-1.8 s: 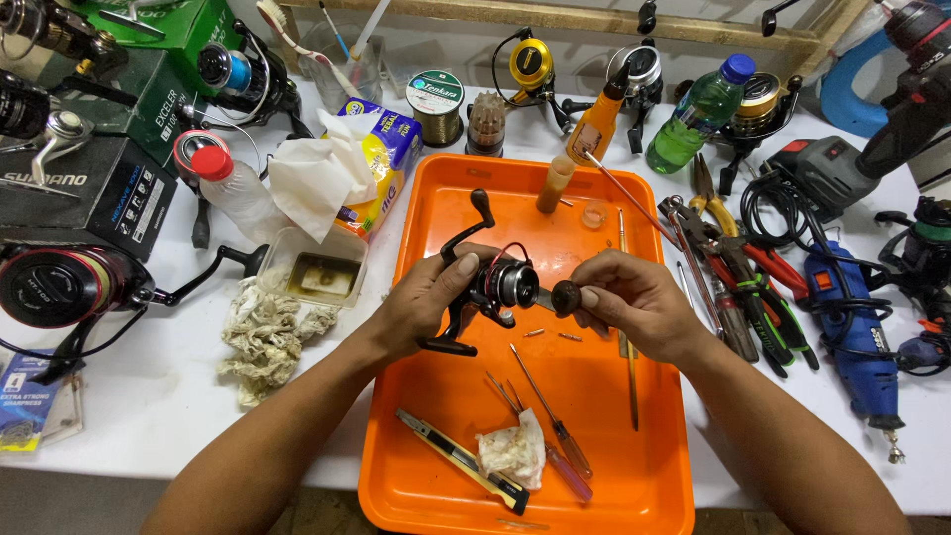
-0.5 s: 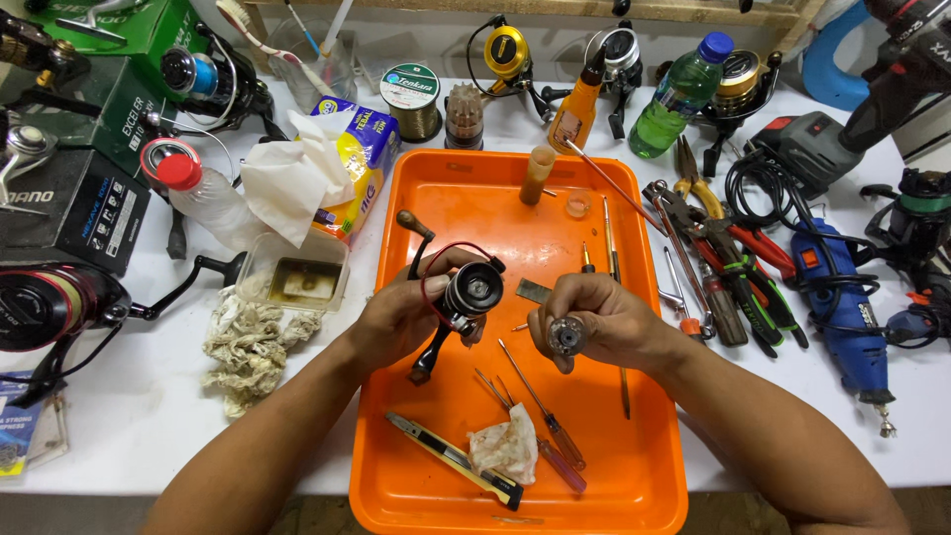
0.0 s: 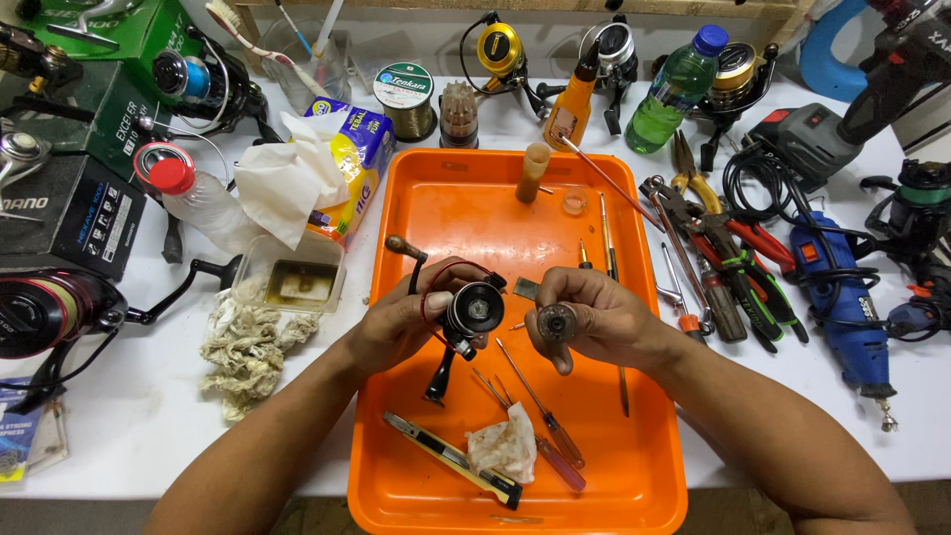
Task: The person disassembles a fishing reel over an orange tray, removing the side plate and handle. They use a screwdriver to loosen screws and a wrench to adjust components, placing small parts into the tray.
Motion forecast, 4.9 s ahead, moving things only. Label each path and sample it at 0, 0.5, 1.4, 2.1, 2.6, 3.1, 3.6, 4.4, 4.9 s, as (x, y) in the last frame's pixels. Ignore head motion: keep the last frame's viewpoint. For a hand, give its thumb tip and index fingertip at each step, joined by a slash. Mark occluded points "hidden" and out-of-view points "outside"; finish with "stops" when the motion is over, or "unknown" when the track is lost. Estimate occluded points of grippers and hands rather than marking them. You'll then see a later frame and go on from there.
black spinning reel with red bail: (465, 315) (478, 336) (476, 320) (485, 313) (482, 304) (474, 323) (466, 325) (471, 301) (472, 297)
small black drag knob: (556, 322) (555, 320) (534, 259) hidden hidden hidden hidden (557, 254) (557, 254)
black and silver reel spool: (477, 308) (488, 335) (493, 314) (504, 309) (561, 277) (561, 249) (560, 261) (571, 218) (505, 239)
left hand: (441, 309)/(488, 292) (454, 320)/(499, 304) (470, 298)/(499, 304) (475, 302)/(500, 306) (464, 297)/(493, 290) (470, 299)/(499, 310) (471, 293)/(496, 314) (467, 276)/(488, 287) (462, 273)/(489, 275)
right hand: (563, 318)/(546, 323) (561, 313)/(544, 324) (544, 262)/(540, 256) (512, 346)/(504, 290) (579, 296)/(557, 257) (586, 241)/(548, 249) (581, 250)/(544, 274) (592, 214)/(574, 200) (504, 259)/(504, 229)

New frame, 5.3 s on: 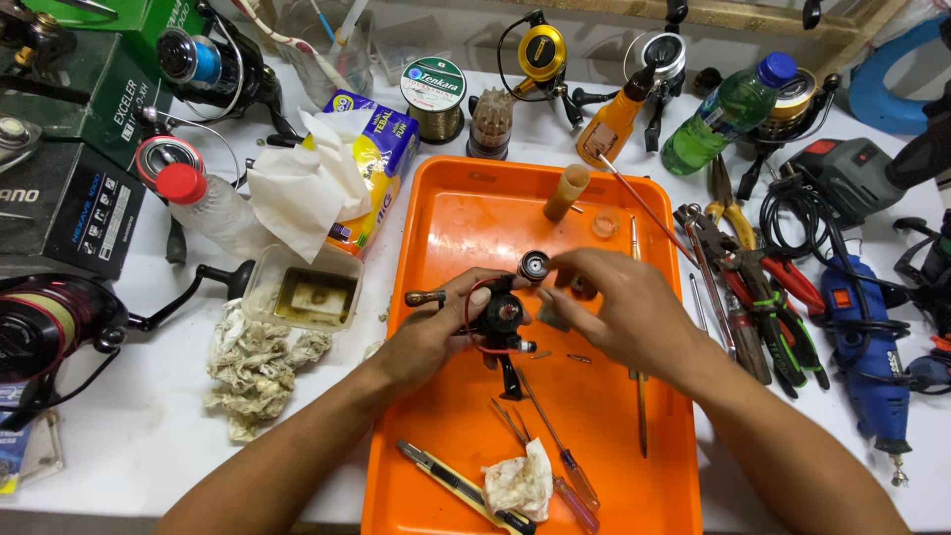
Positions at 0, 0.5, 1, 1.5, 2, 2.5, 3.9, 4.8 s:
black spinning reel with red bail: (498, 315) (494, 293) (505, 296) (508, 306) (514, 308) (516, 328) (519, 342) (525, 336)
left hand: (485, 296)/(519, 287) (499, 311)/(501, 274) (512, 338)/(505, 267) (521, 335)/(512, 278) (521, 338)/(516, 286) (516, 362)/(524, 321) (506, 319)/(528, 304) (538, 350)/(539, 341)
right hand: (549, 302)/(552, 278) (544, 359)/(535, 338) (556, 358)/(558, 352) (548, 372)/(554, 352) (560, 401)/(562, 350) (577, 401)/(571, 344) (556, 347)/(552, 303) (577, 321)/(582, 330)

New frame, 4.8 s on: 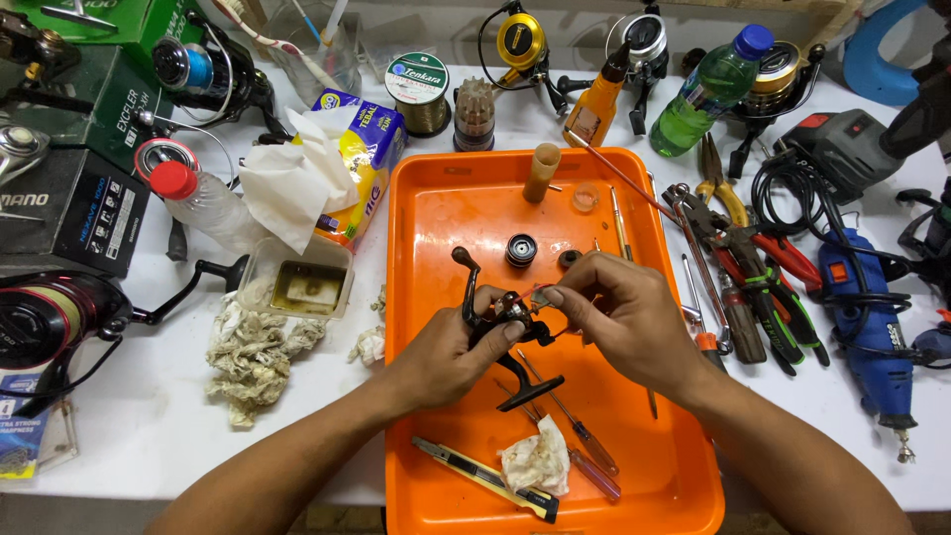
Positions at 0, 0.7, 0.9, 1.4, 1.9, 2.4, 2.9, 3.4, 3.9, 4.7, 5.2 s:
left hand: (518, 332)/(521, 324) (514, 338)/(523, 341) (514, 331)/(527, 329) (511, 326)/(518, 321) (499, 322)/(527, 313) (485, 310)/(514, 290) (506, 333)/(521, 325) (492, 311)/(504, 306) (496, 313)/(505, 305) (507, 325)/(514, 315) (507, 329)/(506, 314)
right hand: (554, 300)/(560, 310) (563, 282)/(562, 251) (568, 278)/(547, 306) (548, 320)/(550, 301) (553, 308)/(532, 295) (537, 348)/(528, 334) (538, 351)/(529, 305) (598, 298)/(543, 284) (535, 346)/(529, 320) (546, 338)/(547, 332) (534, 348)/(535, 344)

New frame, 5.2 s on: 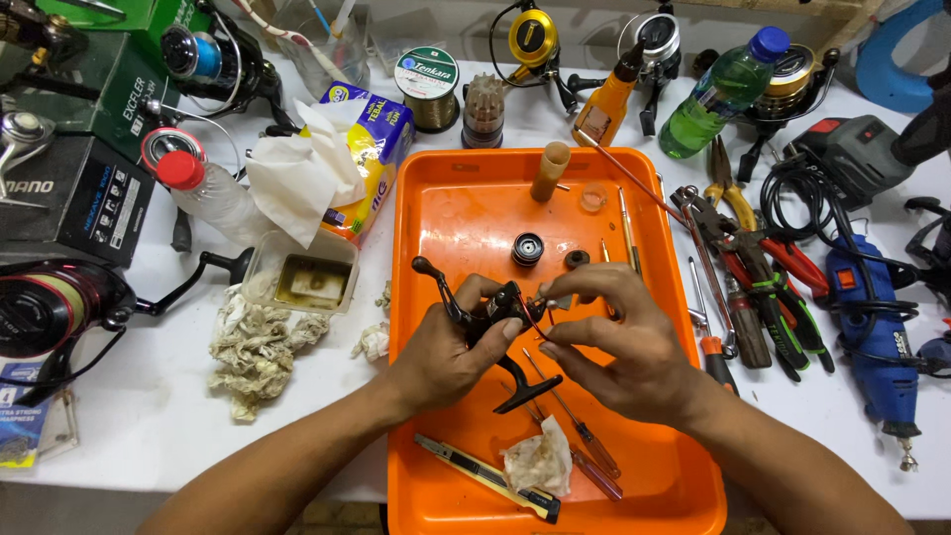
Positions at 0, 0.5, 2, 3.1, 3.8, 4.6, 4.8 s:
black spinning reel with red bail: (504, 314) (517, 326) (525, 311) stops
left hand: (514, 328)/(514, 313) (522, 337)/(528, 337) (516, 327)/(545, 291) (521, 325)/(552, 282) (524, 324)/(550, 276) (519, 322)/(534, 266) (516, 319)/(536, 268)
right hand: (543, 348)/(545, 345) (573, 295)/(573, 295) (540, 325)/(551, 373) (523, 364)/(523, 346) (522, 358)/(524, 330) (523, 375)/(527, 353) (518, 384)/(521, 371)

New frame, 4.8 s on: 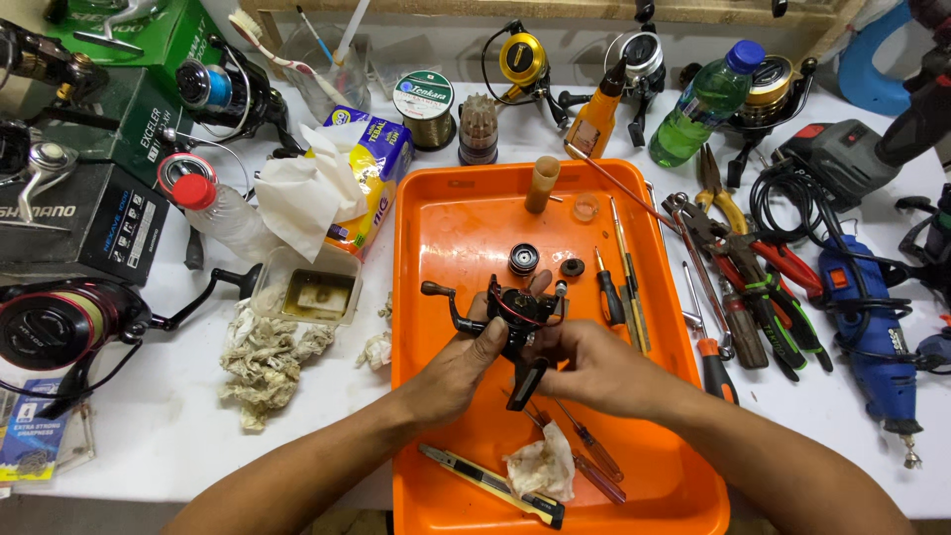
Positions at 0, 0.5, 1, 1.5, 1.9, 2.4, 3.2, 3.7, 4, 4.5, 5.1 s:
right hand: (516, 386)/(519, 374) (526, 349)/(515, 342) (524, 365)/(519, 335) (529, 351)/(523, 341) (530, 351)/(525, 344) (523, 348)/(518, 321) (526, 344)/(515, 337) (527, 336)/(509, 336) (529, 345)/(511, 336) (530, 345)/(517, 347) (526, 347)/(510, 331)

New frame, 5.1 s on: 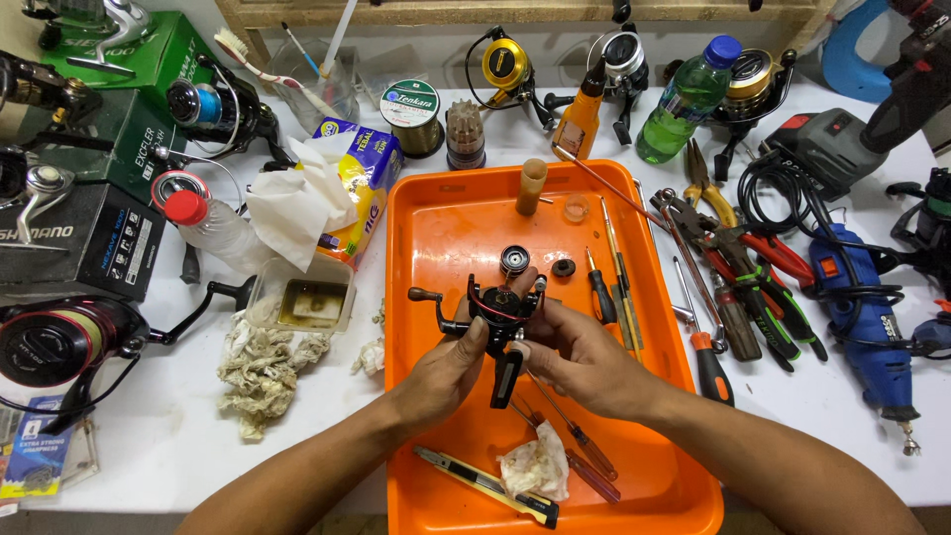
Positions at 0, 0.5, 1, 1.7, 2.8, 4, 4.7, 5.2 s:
right hand: (514, 347)/(498, 332) (521, 337)/(499, 334) (522, 335)/(505, 350) (514, 355)/(514, 341) (518, 351)/(509, 335) (521, 345)/(509, 344) (518, 348)/(506, 362) (525, 333)/(510, 339)

